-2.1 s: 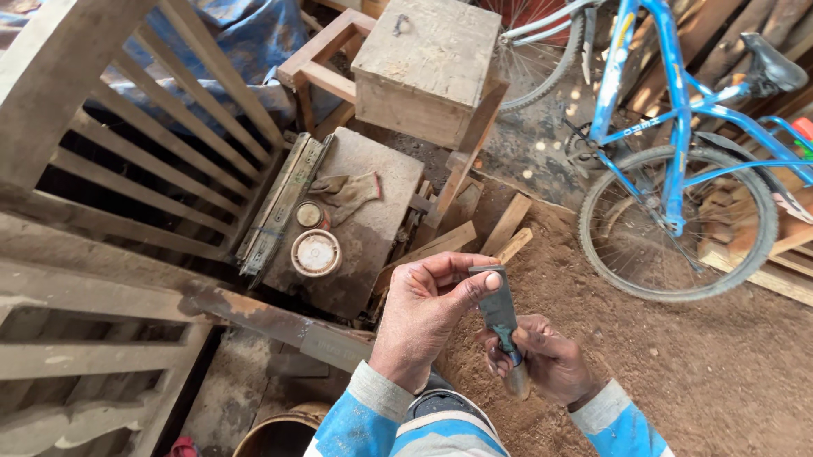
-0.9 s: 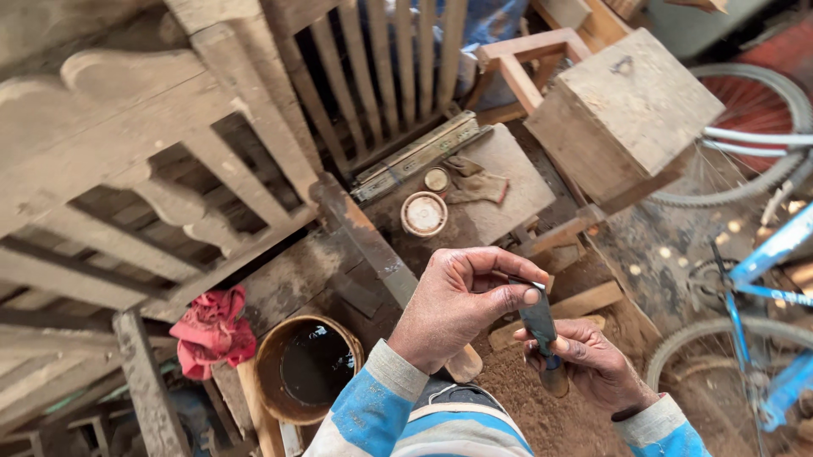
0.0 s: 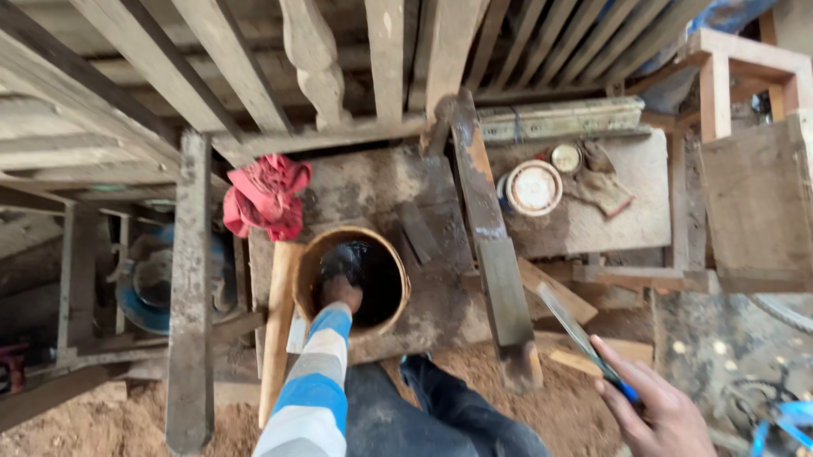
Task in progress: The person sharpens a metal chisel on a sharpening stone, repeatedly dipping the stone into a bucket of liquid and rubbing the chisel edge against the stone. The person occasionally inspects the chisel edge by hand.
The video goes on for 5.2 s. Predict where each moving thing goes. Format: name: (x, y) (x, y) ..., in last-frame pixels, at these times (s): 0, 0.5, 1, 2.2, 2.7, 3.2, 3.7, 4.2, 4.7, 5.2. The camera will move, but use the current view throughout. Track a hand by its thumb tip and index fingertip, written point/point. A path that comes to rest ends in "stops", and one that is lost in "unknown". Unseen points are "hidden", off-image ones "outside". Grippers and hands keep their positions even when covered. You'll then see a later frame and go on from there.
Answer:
metal chisel with wooden handle and blue collar: (610, 373) (575, 358) (574, 379) (578, 307) (580, 306) (586, 307) (593, 335) (609, 390) (599, 420) (581, 427)
left hand: (357, 280)/(348, 277) (544, 360)/(533, 306) (557, 363)/(541, 308) (551, 293)/(558, 267) (566, 290)/(559, 261) (560, 285)/(564, 266) (559, 318)/(563, 310) (560, 372)/(567, 375) (571, 400)/(561, 370) (549, 390)/(551, 365)
right hand: (596, 386)/(601, 340) (585, 399)/(568, 332) (598, 404)/(589, 383) (602, 332)/(592, 320) (600, 335)/(591, 321) (606, 330)/(596, 320) (615, 362)/(607, 346) (636, 428)/(631, 394) (619, 446)/(616, 416) (591, 432)/(597, 409)

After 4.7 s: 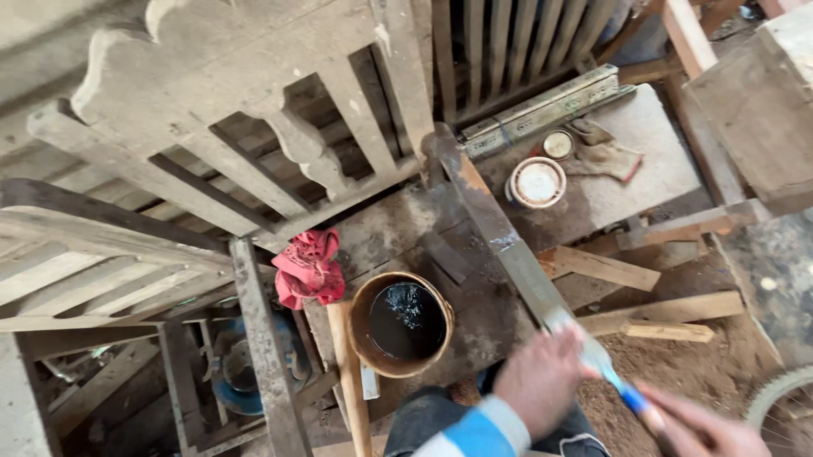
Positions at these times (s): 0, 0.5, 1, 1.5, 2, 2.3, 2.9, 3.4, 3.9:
metal chisel with wooden handle and blue collar: (621, 387) (613, 399) (607, 396) (582, 368) (562, 341) (559, 334) (547, 310) (575, 332) (592, 360)
left hand: (591, 375)/(576, 350) (567, 371)/(564, 347) (571, 371)/(559, 345) (541, 361)/(547, 353) (513, 334)/(534, 340) (520, 336)/(534, 335) (516, 299)/(518, 292) (531, 331)/(549, 337) (547, 350)/(558, 342)
right hand: (644, 406)/(636, 378) (627, 402)/(629, 378) (625, 385)/(619, 364) (606, 391)/(601, 365) (589, 362)/(585, 344) (583, 357)/(574, 339) (568, 329)/(563, 319) (596, 345)/(586, 329) (612, 372)/(604, 354)

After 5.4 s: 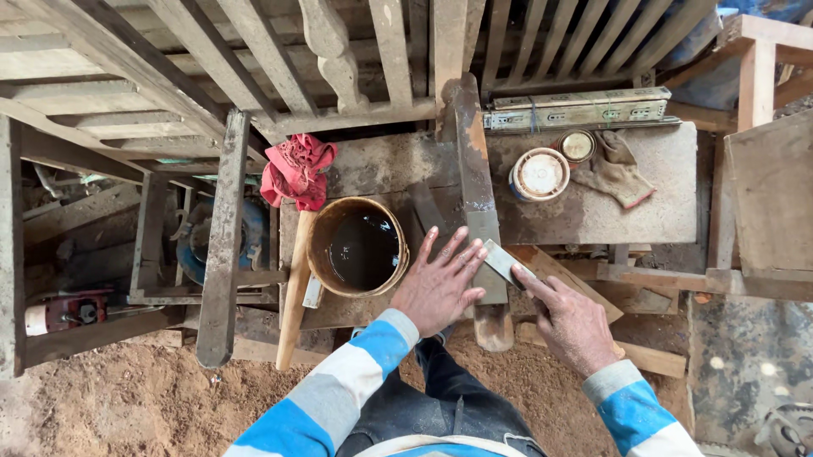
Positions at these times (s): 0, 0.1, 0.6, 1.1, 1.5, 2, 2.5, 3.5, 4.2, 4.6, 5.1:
metal chisel with wooden handle and blue collar: (533, 287) (532, 286) (550, 326) (536, 315) (523, 264) (544, 309) (539, 280) (530, 304) (519, 317) (510, 323) (503, 276)
left hand: (484, 293)/(484, 248) (488, 299)/(489, 247) (515, 349)/(505, 285) (502, 339)/(497, 271) (489, 283)/(488, 225) (503, 334)/(502, 265) (498, 301)/(494, 244) (493, 326)/(497, 265) (468, 297)/(460, 284) (489, 319)/(491, 283) (472, 278)/(486, 256)
right hand: (537, 304)/(514, 265) (536, 303)/(514, 265) (556, 350)/(529, 302) (548, 339)/(527, 295) (532, 278)/(515, 244) (553, 323)/(534, 280) (552, 308)/(534, 268) (550, 322)/(528, 287) (533, 305)/(505, 291) (523, 319)/(512, 313) (495, 285)/(481, 275)

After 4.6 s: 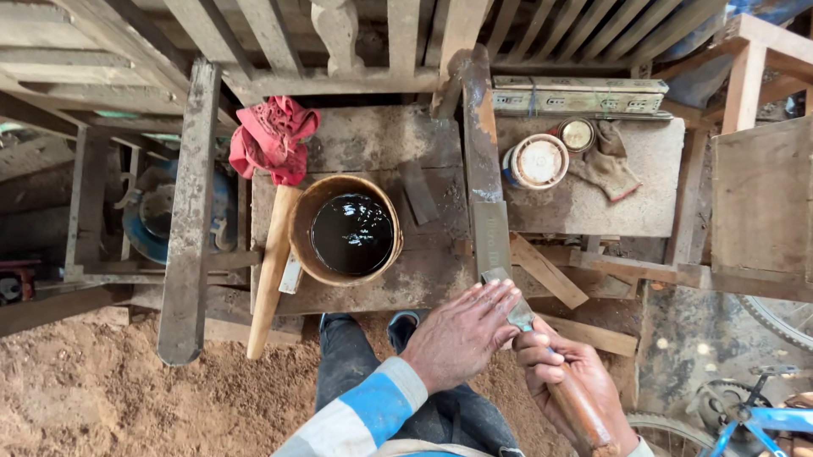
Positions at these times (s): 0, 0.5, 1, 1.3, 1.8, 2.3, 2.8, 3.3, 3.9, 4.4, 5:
metal chisel with wooden handle and blue collar: (532, 336) (522, 285) (515, 283) (516, 340) (511, 318) (514, 302) (512, 284) (518, 267) (524, 310) (524, 297) (529, 304)
left hand: (515, 333)/(513, 293) (489, 284)/(504, 262) (482, 283)/(503, 280) (470, 326)/(493, 292) (485, 311)/(500, 297) (473, 289)/(504, 292) (497, 297)/(500, 255) (478, 254)/(499, 222) (496, 303)/(517, 293) (501, 285)/(519, 261) (497, 299)/(522, 293)
right hand: (543, 331)/(533, 325) (515, 295)/(497, 281) (519, 275)/(496, 271) (514, 319)/(496, 314) (513, 326)/(503, 307) (522, 298)/(501, 284) (510, 285)/(484, 291) (531, 259)/(505, 264) (523, 320)/(502, 301) (532, 281)/(504, 275) (538, 315)/(515, 299)

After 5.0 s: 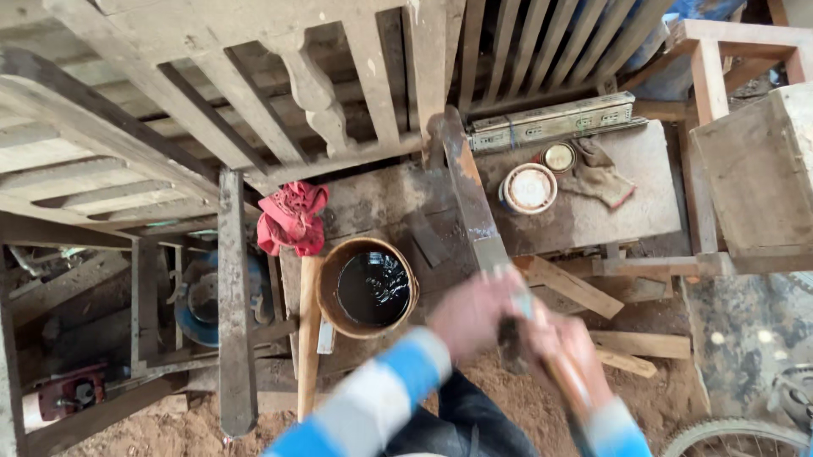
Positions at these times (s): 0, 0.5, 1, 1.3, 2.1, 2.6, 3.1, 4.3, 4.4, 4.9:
metal chisel with wooden handle and blue collar: (532, 321) (533, 294) (541, 297) (552, 372) (508, 276) (537, 319) (512, 252) (584, 396) (567, 396) (475, 394)
left hand: (500, 322)/(523, 312) (500, 291)/(516, 267) (506, 285)/(520, 254) (512, 364)/(538, 346) (476, 269)/(496, 251) (498, 328)/(493, 281) (480, 250)/(471, 219) (540, 357)/(498, 292) (529, 360)/(492, 296) (418, 348)/(386, 300)
right hand: (543, 330)/(520, 319) (537, 289)/(511, 288) (543, 281)/(514, 279) (552, 365)/(533, 350) (516, 280)/(498, 279) (546, 330)/(519, 297) (524, 262)/(498, 234) (587, 372)/(545, 351) (573, 375)/(529, 351) (486, 373)/(449, 346)

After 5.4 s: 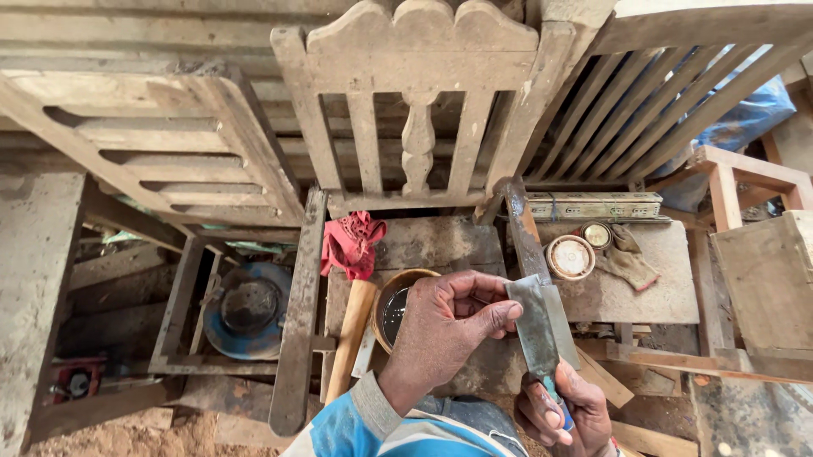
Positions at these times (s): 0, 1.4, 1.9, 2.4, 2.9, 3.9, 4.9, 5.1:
metal chisel with wooden handle and blue collar: (549, 383) (539, 318) (514, 342) (471, 357) (454, 357) (450, 314) (590, 398) (593, 408)
left hand: (515, 309)/(514, 295) (562, 260)/(547, 242) (462, 267)/(463, 276) (421, 306)/(420, 314) (444, 344)/(462, 322) (437, 310)/(449, 291) (576, 384)/(576, 351) (572, 390)/(582, 371)
right hand: (568, 368)/(543, 386) (553, 313)/(527, 326) (513, 328)/(503, 340) (470, 356)/(466, 364) (459, 352)/(451, 354) (460, 351)/(458, 317) (612, 405)/(587, 379) (612, 422)/(591, 397)

